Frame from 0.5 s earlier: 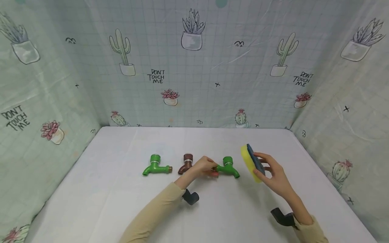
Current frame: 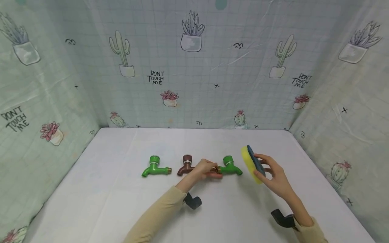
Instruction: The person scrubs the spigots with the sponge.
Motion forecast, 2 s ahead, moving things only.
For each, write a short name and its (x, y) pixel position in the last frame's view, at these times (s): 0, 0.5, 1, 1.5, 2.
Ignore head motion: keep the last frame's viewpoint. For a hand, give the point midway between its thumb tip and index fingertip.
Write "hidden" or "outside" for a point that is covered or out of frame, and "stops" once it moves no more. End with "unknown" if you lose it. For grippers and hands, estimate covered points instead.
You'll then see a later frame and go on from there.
left hand: (217, 167) (211, 162) (210, 163) (200, 164) (184, 169)

